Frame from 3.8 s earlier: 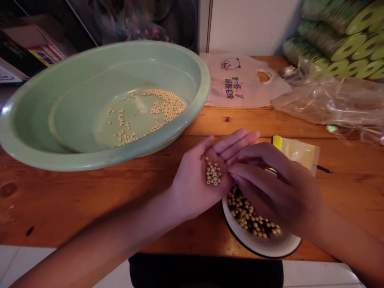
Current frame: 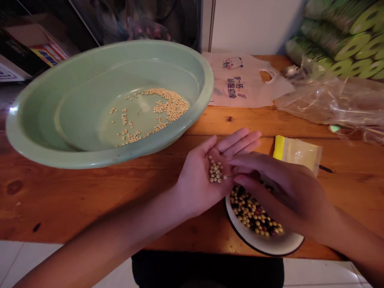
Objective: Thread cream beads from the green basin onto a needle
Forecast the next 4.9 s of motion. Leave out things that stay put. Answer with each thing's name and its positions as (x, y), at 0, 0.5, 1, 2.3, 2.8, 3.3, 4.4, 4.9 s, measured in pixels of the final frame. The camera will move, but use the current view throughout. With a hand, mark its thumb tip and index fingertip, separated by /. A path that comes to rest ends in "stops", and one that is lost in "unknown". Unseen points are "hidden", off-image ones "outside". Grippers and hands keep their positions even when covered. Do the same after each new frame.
thin needle: (229, 177) hidden hidden (224, 179) (221, 178) (263, 171) hidden (225, 168)
right hand: (241, 180)/(222, 164) (260, 167)/(259, 173) (255, 196)/(253, 205) (237, 186)/(231, 191) (237, 188)/(222, 183) (262, 174)/(250, 173) (242, 195)/(232, 186) (238, 174)/(228, 170)

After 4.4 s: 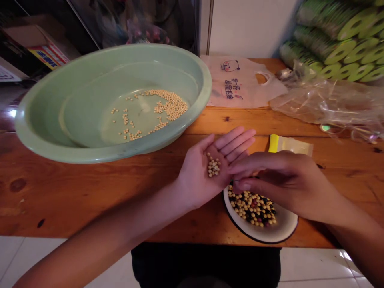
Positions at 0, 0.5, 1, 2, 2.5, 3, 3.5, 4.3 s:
left hand: (220, 135)/(242, 128) (222, 143)/(245, 125) unknown
right hand: (238, 187)/(229, 178) (235, 168)/(225, 165) (234, 169)/(224, 166) (235, 169)/(229, 170) (234, 168)/(228, 171) (234, 169)/(222, 163) (243, 165)/(225, 150) (267, 171)/(270, 181)

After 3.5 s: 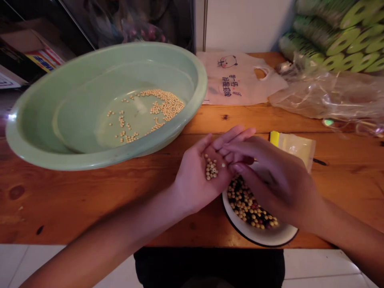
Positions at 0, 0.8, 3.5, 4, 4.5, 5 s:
left hand: (216, 139)/(238, 123) (216, 137)/(237, 127) (216, 138)/(234, 129) (216, 133)/(239, 130) (216, 134)/(242, 129) (217, 134)/(243, 129)
right hand: (241, 166)/(221, 151) (266, 173)/(270, 184) unknown

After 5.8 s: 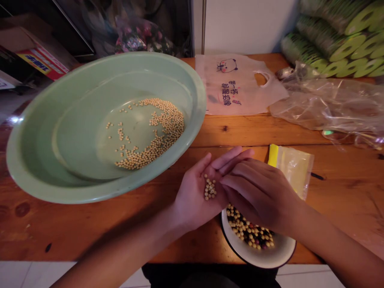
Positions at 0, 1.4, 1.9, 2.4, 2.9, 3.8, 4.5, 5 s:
thin needle: hidden (225, 177) (225, 177) (226, 176) (230, 174) (242, 167) hidden hidden
right hand: (228, 186)/(219, 184) (234, 181)/(230, 184) (232, 180)/(226, 180) (234, 180)/(229, 184) (233, 181)/(225, 180) (240, 176)/(231, 164) (250, 216)/(249, 227) (240, 220)/(228, 228)

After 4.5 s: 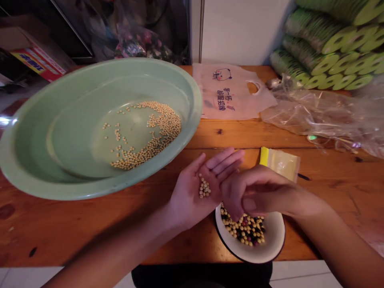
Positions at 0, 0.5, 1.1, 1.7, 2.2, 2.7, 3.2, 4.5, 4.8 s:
thin needle: hidden hidden (213, 187) (213, 186) (213, 185) (217, 184) (220, 182) (244, 154) (235, 166)
right hand: (241, 209)/(240, 219) (232, 215)/(221, 223) (223, 190)/(220, 192) (223, 192)/(222, 194) (222, 188)/(221, 194) (223, 187)/(211, 183) (237, 183)/(228, 181) (246, 165)/(239, 163) (255, 183)/(258, 200)

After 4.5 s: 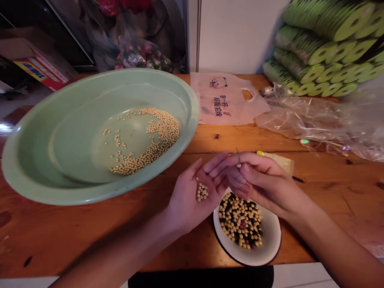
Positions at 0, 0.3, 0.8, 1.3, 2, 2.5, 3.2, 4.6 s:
thin needle: (238, 158) (230, 169) (217, 187) (204, 205) (207, 200) (209, 198) (213, 203) (213, 198)
right hand: (241, 168)/(234, 166) (249, 185)/(252, 201) (236, 207)/(231, 225) (224, 199)/(218, 205) (205, 210)/(211, 204) (213, 201)/(213, 202) (236, 229)/(234, 243) (223, 218)/(234, 232)

